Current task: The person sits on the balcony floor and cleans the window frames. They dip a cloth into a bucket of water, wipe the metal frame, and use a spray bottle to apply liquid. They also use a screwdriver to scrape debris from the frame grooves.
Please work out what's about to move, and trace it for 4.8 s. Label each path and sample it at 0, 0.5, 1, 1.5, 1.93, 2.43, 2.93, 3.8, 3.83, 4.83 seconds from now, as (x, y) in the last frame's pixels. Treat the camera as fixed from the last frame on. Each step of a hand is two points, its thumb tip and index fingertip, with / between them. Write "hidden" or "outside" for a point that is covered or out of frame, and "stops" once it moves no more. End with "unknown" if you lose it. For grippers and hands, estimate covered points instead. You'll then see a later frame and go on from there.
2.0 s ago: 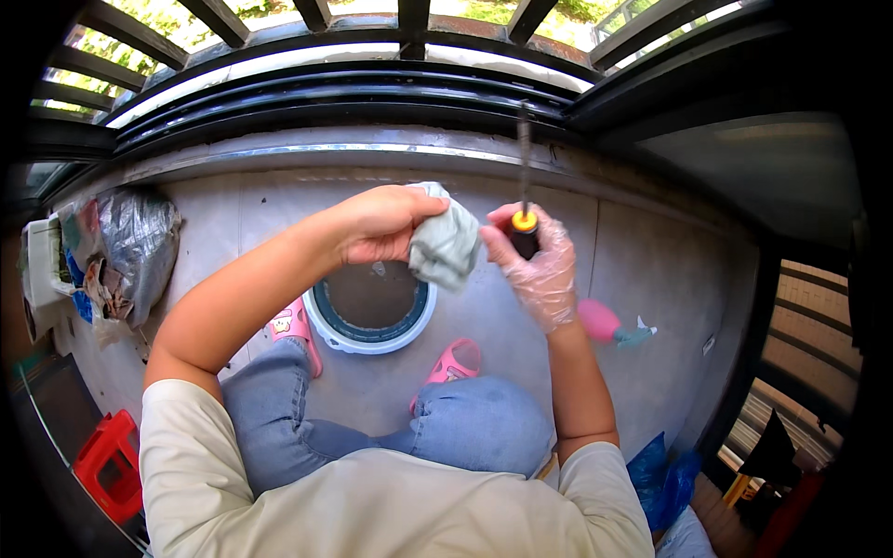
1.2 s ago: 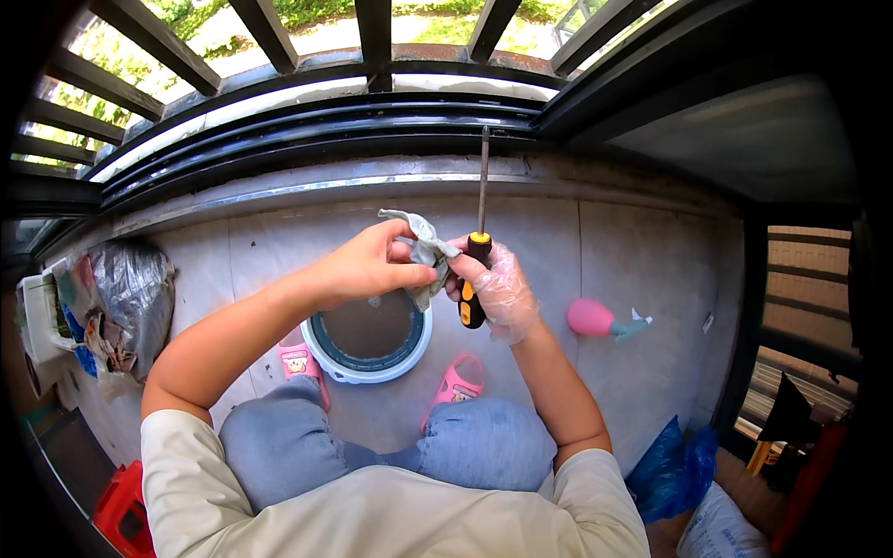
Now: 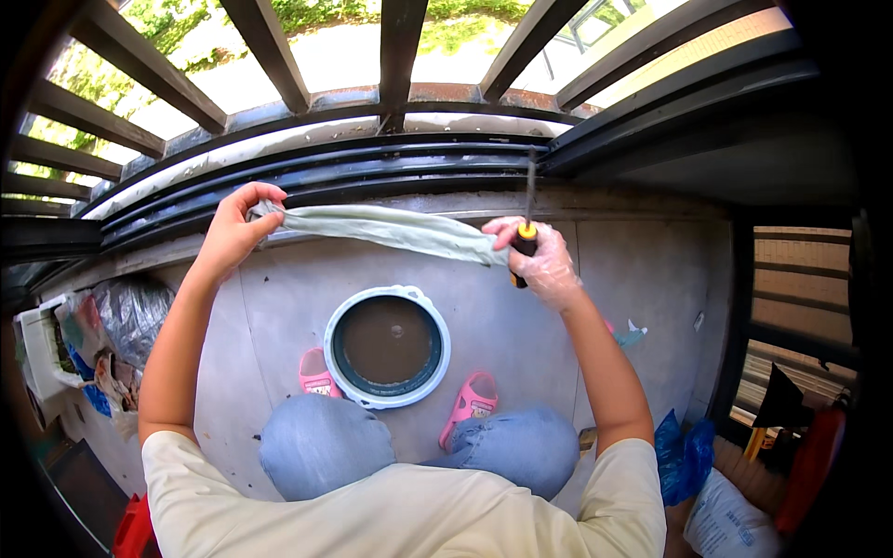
pale gray-green cloth: (384, 226) (347, 165) (413, 161) (442, 162) (444, 165) (442, 167) (442, 167) (448, 167) (444, 168) (432, 159)
black and yellow screwdriver: (527, 229) (532, 188) (540, 298) (582, 218) (563, 123) (550, 140) (545, 143) (582, 162) (577, 179) (545, 117)
left hand: (281, 215)/(283, 203) (406, 178)/(410, 163) (518, 154)/(519, 145) (522, 169)/(534, 148) (531, 179)/(541, 155) (532, 180)/(544, 157) (536, 179)/(544, 155) (535, 177)/(548, 156) (535, 177)/(548, 155) (505, 169)/(509, 154)
right hand: (507, 255)/(499, 248) (503, 191)/(504, 185) (523, 325)/(539, 296) (584, 279)/(585, 248) (597, 150)/(599, 129) (563, 151)/(572, 142) (561, 158)/(577, 163) (598, 191)/(602, 179) (598, 203)/(601, 189) (534, 105)/(562, 95)

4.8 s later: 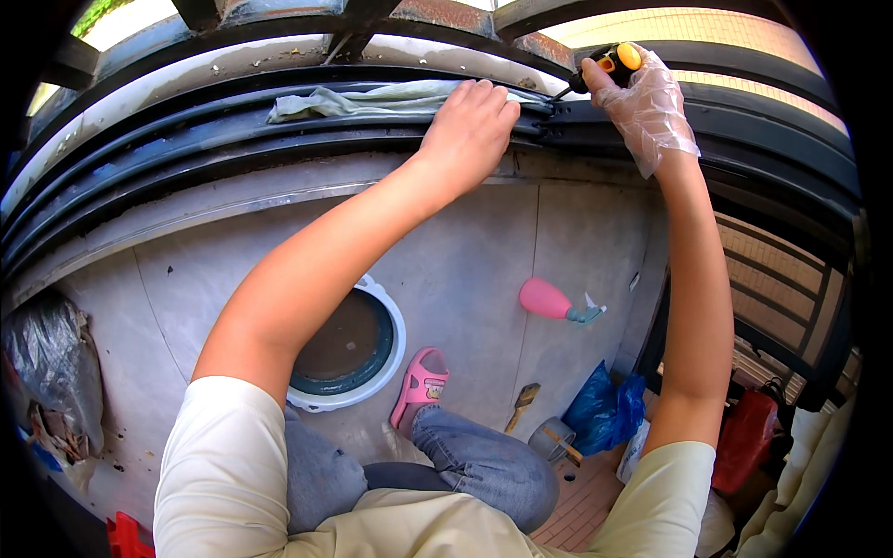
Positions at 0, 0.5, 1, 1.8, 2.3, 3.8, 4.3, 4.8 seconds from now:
pale gray-green cloth: (398, 99) (398, 99) (403, 98) (402, 102) (398, 100) (369, 78) (387, 82) (332, 78)
black and yellow screwdriver: (580, 82) (580, 80) (568, 91) (554, 82) (572, 73) (576, 98) (578, 100) (516, 113)
left hand: (498, 126)/(509, 110) (491, 126)/(507, 108) (515, 138)/(529, 122) (512, 128)/(520, 113) (476, 128)/(494, 112) (429, 129)/(457, 112) (466, 126)/(488, 99) (395, 112)/(420, 84)
right hand: (578, 65)/(606, 61) (578, 59)/(609, 62) (568, 93)/(587, 72) (547, 64)/(566, 80) (571, 40)/(590, 62) (614, 112)/(613, 112) (615, 110)/(615, 110) (560, 141)/(553, 132)

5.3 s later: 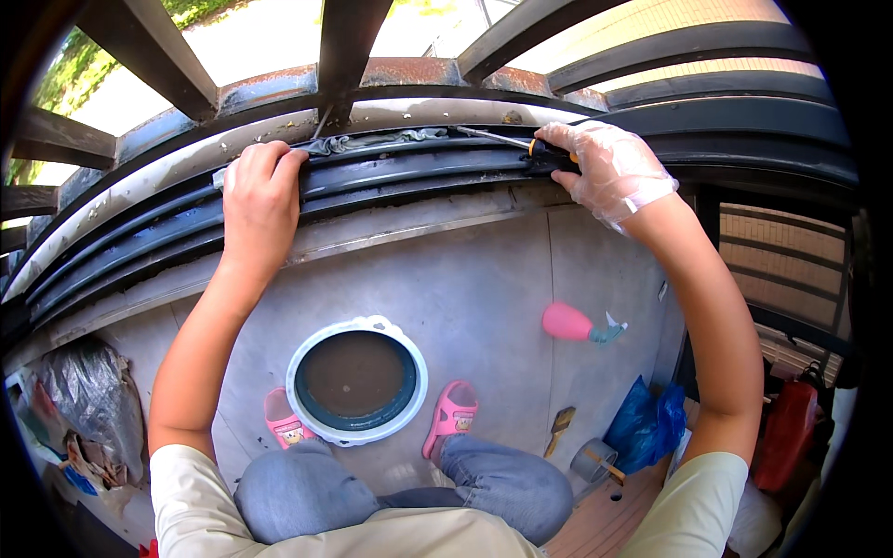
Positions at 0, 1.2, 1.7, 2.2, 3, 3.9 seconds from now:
pale gray-green cloth: (335, 144) (251, 160) (179, 190) (177, 199) (86, 250) (68, 276)
black and yellow screwdriver: (533, 146) (421, 134) (385, 143) (323, 141) (152, 205) (97, 237)
left hand: (288, 168)/(298, 154) (164, 208)/(161, 194) (96, 224)/(101, 213) (167, 222)/(146, 203) (86, 253)/(84, 253) (69, 279)/(65, 278)
right hand: (563, 172)/(547, 132) (435, 144)/(434, 124) (390, 155)/(414, 139) (324, 145)/(346, 128) (149, 214)/(174, 191) (91, 242)/(112, 225)

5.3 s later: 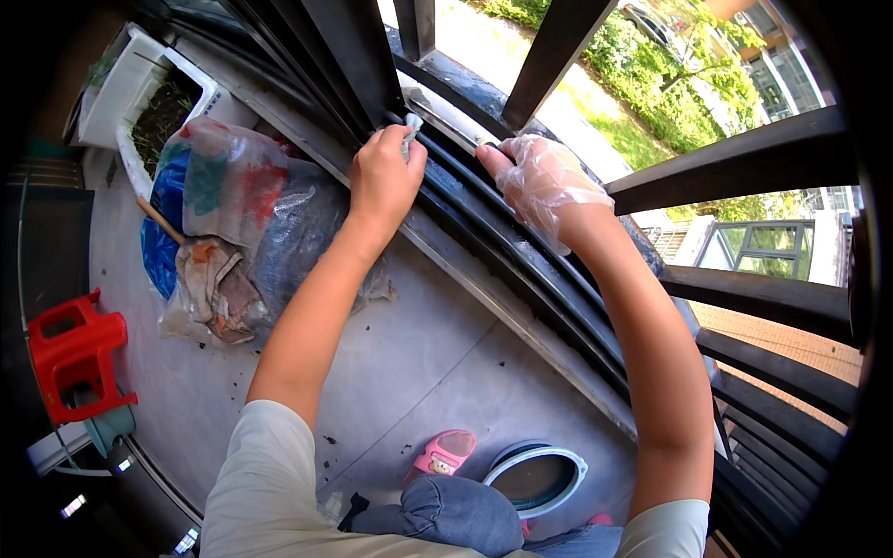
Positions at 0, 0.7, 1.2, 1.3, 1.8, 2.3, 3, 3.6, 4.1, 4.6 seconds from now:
pale gray-green cloth: (410, 134) (475, 179) (441, 177) (458, 164) (608, 89) (468, 107) (418, 175) stops
black and yellow screwdriver: (479, 148) (530, 190) (606, 340) (619, 367) (648, 436) (638, 449) (532, 212) (525, 206) (527, 208) (523, 215)
left hand: (412, 140)/(407, 130) (475, 209)/(472, 194) (444, 169)/(449, 157) (470, 155)/(474, 143) (605, 81)/(609, 74) (468, 98)/(475, 80) (439, 162)/(436, 148) (441, 166)/(439, 149) (450, 166)/(437, 152) (458, 160)/(444, 150)
right hand: (480, 151)/(510, 182) (535, 192)/(563, 212) (610, 350)/(602, 363) (621, 377)/(612, 387) (648, 444)/(636, 443) (632, 461)/(630, 449) (546, 238)/(543, 205) (537, 232)/(532, 196) (535, 234)/(532, 197) (532, 239)/(530, 203)

